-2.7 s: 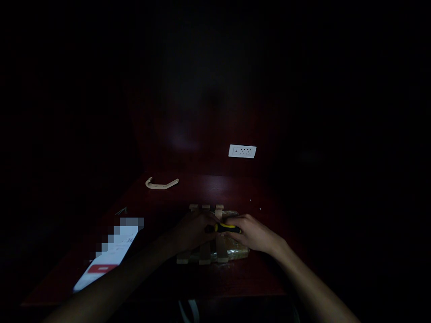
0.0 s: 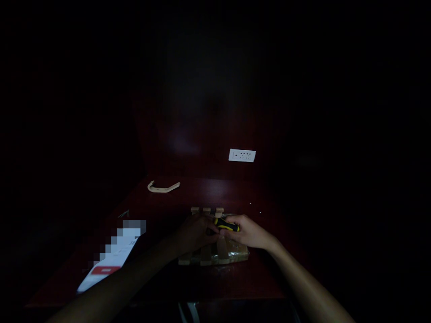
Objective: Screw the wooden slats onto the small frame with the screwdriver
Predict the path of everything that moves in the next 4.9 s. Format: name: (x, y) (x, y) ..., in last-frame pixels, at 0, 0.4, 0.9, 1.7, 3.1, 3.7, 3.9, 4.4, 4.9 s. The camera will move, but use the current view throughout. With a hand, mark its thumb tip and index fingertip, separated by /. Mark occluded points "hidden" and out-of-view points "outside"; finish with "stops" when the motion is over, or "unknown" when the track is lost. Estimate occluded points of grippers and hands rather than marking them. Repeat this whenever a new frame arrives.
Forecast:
yellow and black screwdriver: (226, 225) (226, 224) (235, 206) (229, 214) (226, 215) (225, 215) (225, 215) (223, 216) (228, 218)
right hand: (222, 233)/(224, 235) (222, 235)/(226, 235) (227, 210)/(229, 217) (218, 219)/(224, 224) (216, 220)/(220, 230) (215, 220)/(219, 229) (215, 220)/(219, 229) (215, 222)/(219, 227) (214, 213)/(221, 221)

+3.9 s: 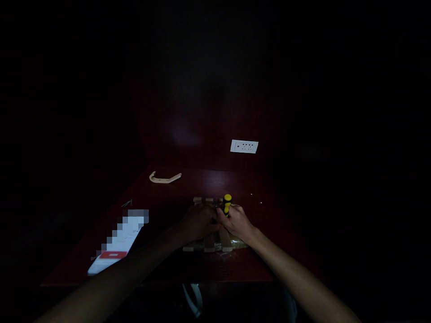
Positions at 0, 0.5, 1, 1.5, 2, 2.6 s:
yellow and black screwdriver: (227, 205) (226, 206) (230, 208) (231, 202) (235, 205) (232, 220)
right hand: (218, 210)/(221, 218) (218, 212)/(222, 216) (217, 203)/(224, 210) (218, 198)/(221, 208) (220, 204)/(223, 212) (229, 225)/(224, 221)

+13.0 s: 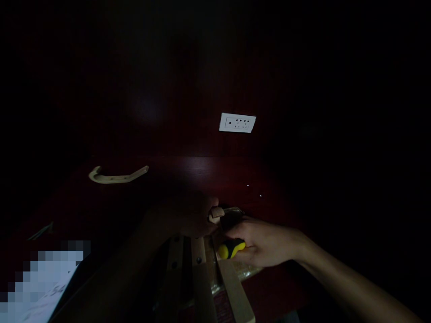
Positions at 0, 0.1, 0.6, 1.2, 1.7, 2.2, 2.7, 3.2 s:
yellow and black screwdriver: (232, 249) (232, 250) (231, 247) (226, 274) stops
right hand: (229, 262)/(237, 261) (229, 261)/(238, 262) (228, 262)/(233, 263) (234, 256)/(219, 251) (234, 252)/(221, 255) (237, 254)/(224, 258) (233, 256)/(222, 260) (234, 253)/(220, 255)

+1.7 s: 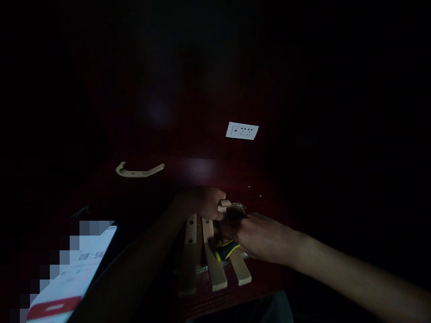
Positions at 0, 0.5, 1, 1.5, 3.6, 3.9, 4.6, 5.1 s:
yellow and black screwdriver: (228, 249) (230, 251) (230, 252) (230, 250) (245, 199) (243, 199) (252, 195) (252, 198)
right hand: (237, 235)/(226, 237) (239, 237)/(228, 240) (236, 238)/(226, 241) (236, 236)/(225, 238) (232, 205)/(221, 199) (230, 207)/(220, 199) (238, 199)/(229, 193) (260, 194)/(243, 194)

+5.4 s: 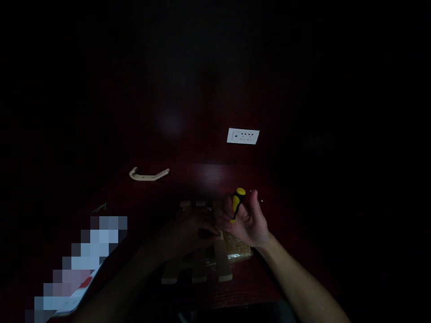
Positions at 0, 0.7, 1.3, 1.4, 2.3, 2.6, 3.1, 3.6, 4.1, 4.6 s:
yellow and black screwdriver: (236, 205) (235, 214) (225, 222) (224, 219) (225, 216) (223, 217) (224, 217) (223, 219) stops
right hand: (255, 189)/(233, 217) (247, 200)/(230, 232) (231, 222)/(214, 232) (227, 223)/(215, 228) (220, 226)/(217, 200) (227, 219)/(221, 197) (229, 219)/(224, 205) (230, 220)/(226, 208) (228, 221)/(225, 211) (231, 221)/(227, 213)

